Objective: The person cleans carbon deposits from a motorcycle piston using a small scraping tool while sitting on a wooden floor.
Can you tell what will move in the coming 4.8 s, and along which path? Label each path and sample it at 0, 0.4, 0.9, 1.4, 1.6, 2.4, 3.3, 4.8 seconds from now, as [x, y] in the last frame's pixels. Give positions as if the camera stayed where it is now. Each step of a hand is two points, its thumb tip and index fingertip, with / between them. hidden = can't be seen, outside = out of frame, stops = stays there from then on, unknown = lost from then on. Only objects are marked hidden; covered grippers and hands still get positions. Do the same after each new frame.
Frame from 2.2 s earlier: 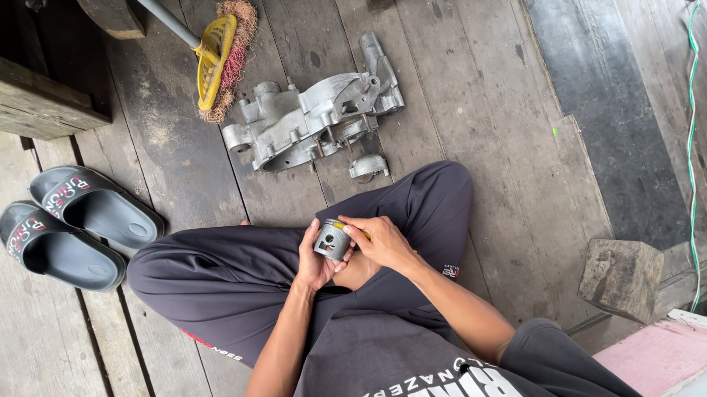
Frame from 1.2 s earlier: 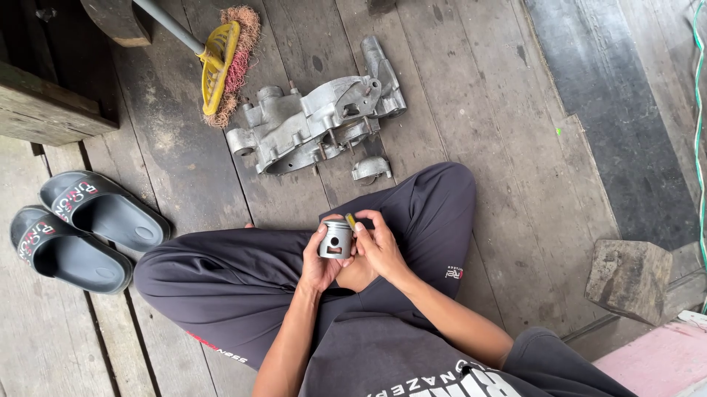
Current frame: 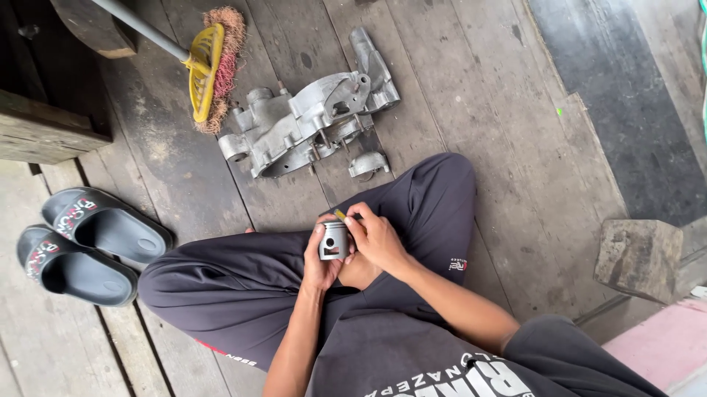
small yellow scraping tool: [346, 218] [363, 233] [373, 249] [376, 249] [375, 245] [374, 250] [382, 237] [378, 250]
left hand: [318, 227]/[331, 217] [323, 230]/[342, 224] stops
right hand: [348, 222]/[348, 219] [356, 232]/[356, 230] [352, 252]/[356, 247] [350, 250]/[352, 243] [347, 246]/[349, 239] [350, 252]/[354, 248] [360, 237]/[362, 232] [349, 250]/[351, 242]

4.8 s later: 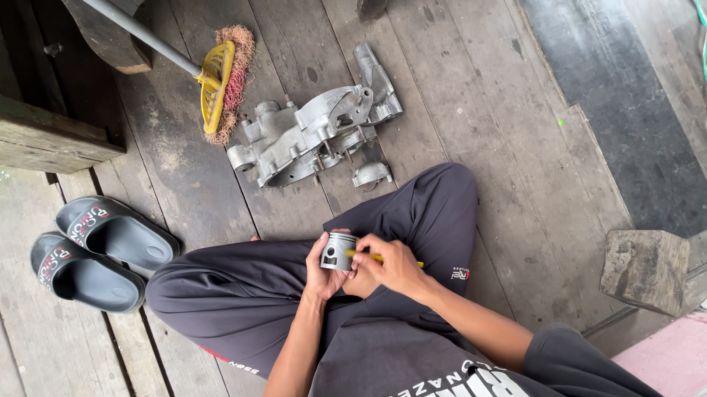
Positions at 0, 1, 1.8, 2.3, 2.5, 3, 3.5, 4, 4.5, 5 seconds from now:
small yellow scraping tool: [380, 258] [373, 256] [372, 248] [371, 254] [369, 263] [372, 250] [376, 250] [376, 246] stops
left hand: [322, 234]/[346, 228] [318, 232]/[343, 227] [322, 234]/[345, 228] [320, 235]/[345, 228] [325, 236]/[346, 228] [322, 235]/[347, 228] [321, 239]/[346, 232] [323, 234]/[348, 229] [325, 235]/[349, 230] [338, 238]/[354, 232]
right hand: [351, 257]/[353, 249] [346, 260]/[351, 260] [350, 248]/[354, 246] [348, 254]/[350, 253] [347, 266]/[352, 264] [351, 245]/[354, 245] [354, 250]/[358, 246] [355, 246]/[358, 244] [352, 245]/[356, 241] [360, 242]/[363, 238]

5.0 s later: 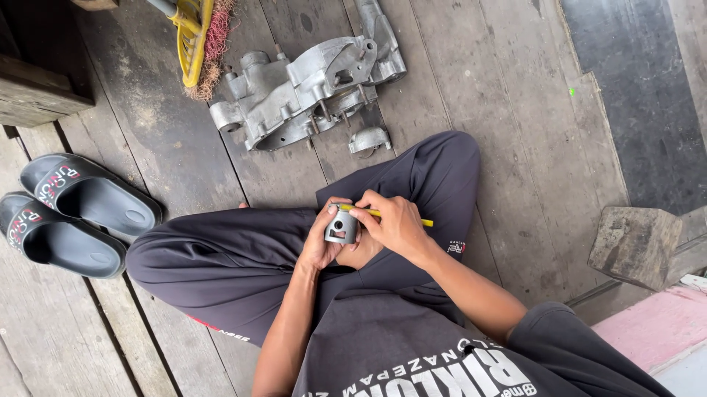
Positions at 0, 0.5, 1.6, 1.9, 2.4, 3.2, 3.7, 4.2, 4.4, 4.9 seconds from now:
silver metal piston: [342, 225] [340, 225] [336, 223] [335, 223] [330, 223] [326, 221] [327, 220] [326, 216] [327, 217] [331, 219]
small yellow scraping tool: [378, 214] [374, 218] [373, 227] [376, 220] [367, 221] [364, 225] [369, 214] stops
left hand: [333, 207]/[350, 201] [332, 207]/[349, 202] [324, 205]/[343, 198] [324, 207]/[343, 200] [317, 207]/[336, 198] [310, 205]/[333, 197] [310, 202]/[334, 196] [309, 199]/[334, 193] [310, 198]/[335, 192] [317, 199]/[339, 193]
right hand: [357, 212]/[360, 208] [350, 220]/[357, 220] [348, 225]/[351, 221] [352, 219]/[355, 213] [347, 217]/[350, 214] [341, 220]/[345, 217] [347, 216]/[350, 210] [351, 214]/[354, 211] [351, 216]/[354, 211] [350, 209]/[353, 207]

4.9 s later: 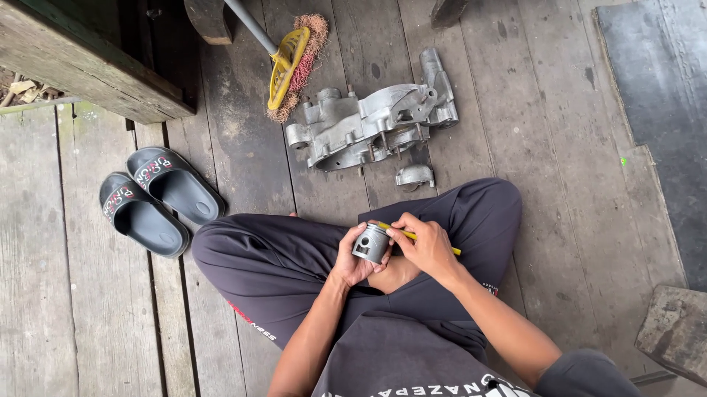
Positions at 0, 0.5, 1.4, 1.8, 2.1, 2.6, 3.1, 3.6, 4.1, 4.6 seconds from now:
small yellow scraping tool: [411, 236] [412, 241] [409, 246] [405, 261] [405, 255] [410, 256] [412, 256] [404, 239] [404, 243] [399, 232]
right hand: [392, 232]/[395, 231] [391, 240]/[393, 235] [386, 248]/[389, 244] [383, 261]/[385, 256] [384, 255]/[387, 249] [388, 255]/[390, 250] [390, 251]/[391, 247] [386, 233]/[389, 231] [387, 234]/[390, 235] [381, 225]/[384, 224]

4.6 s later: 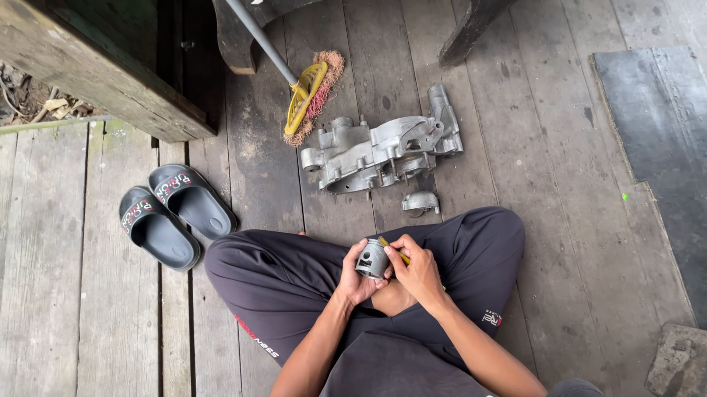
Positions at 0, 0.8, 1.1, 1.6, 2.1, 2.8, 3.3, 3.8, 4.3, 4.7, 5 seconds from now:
silver metal piston: [373, 259] [378, 266] [370, 261] [373, 265] [371, 261] [371, 260] [374, 266] [384, 276] [383, 274] [378, 267] [374, 266]
small yellow scraping tool: [403, 257] [399, 253] [401, 268] [410, 265] [406, 272] [402, 259] [402, 154] [402, 194] [403, 227] [403, 248] [406, 265]
left hand: [361, 239]/[390, 245] [371, 245]/[394, 249] [360, 237]/[383, 240] [364, 242]/[386, 246] [362, 237]/[386, 241] [360, 240]/[387, 243] [365, 246]/[388, 249] [380, 255]/[400, 258] [376, 252]/[396, 254] [370, 246]/[392, 252] [365, 245]/[388, 250]
right hand: [385, 250]/[389, 249] [384, 249]/[391, 250] [382, 263]/[374, 248] [393, 262]/[389, 254] [388, 270]/[380, 249] [386, 254]/[381, 247] [365, 157]/[365, 142] unknown

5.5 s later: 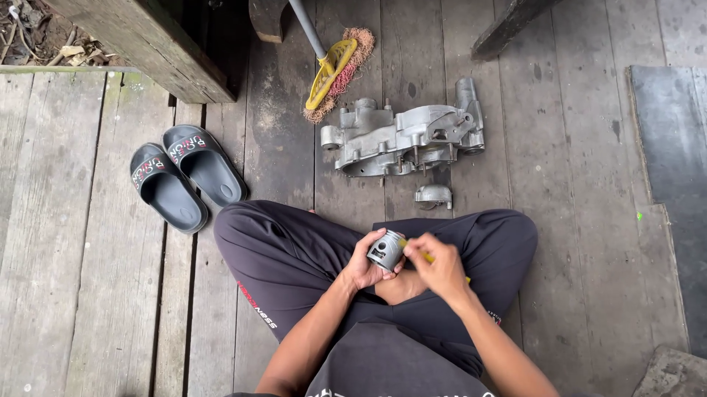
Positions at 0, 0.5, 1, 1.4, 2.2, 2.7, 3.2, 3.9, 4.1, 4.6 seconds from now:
silver metal piston: [387, 249] [387, 251] [385, 251] [385, 250] [384, 246] [379, 236] [383, 241] stops
small yellow scraping tool: [428, 258] [422, 268] [419, 267] [423, 258] [420, 255] [411, 249] [424, 253] [419, 260] stops
left hand: [380, 227]/[403, 237] [380, 229]/[402, 234] [377, 226]/[401, 232] [377, 226]/[401, 233] [376, 223]/[399, 229] [369, 215]/[392, 216] [374, 219]/[398, 222] stops
right hand: [405, 254]/[405, 250] [400, 256]/[400, 254] [398, 256]/[400, 253] [403, 250]/[404, 248] [402, 246]/[403, 245] [395, 242]/[394, 240] [399, 247]/[399, 245] stops

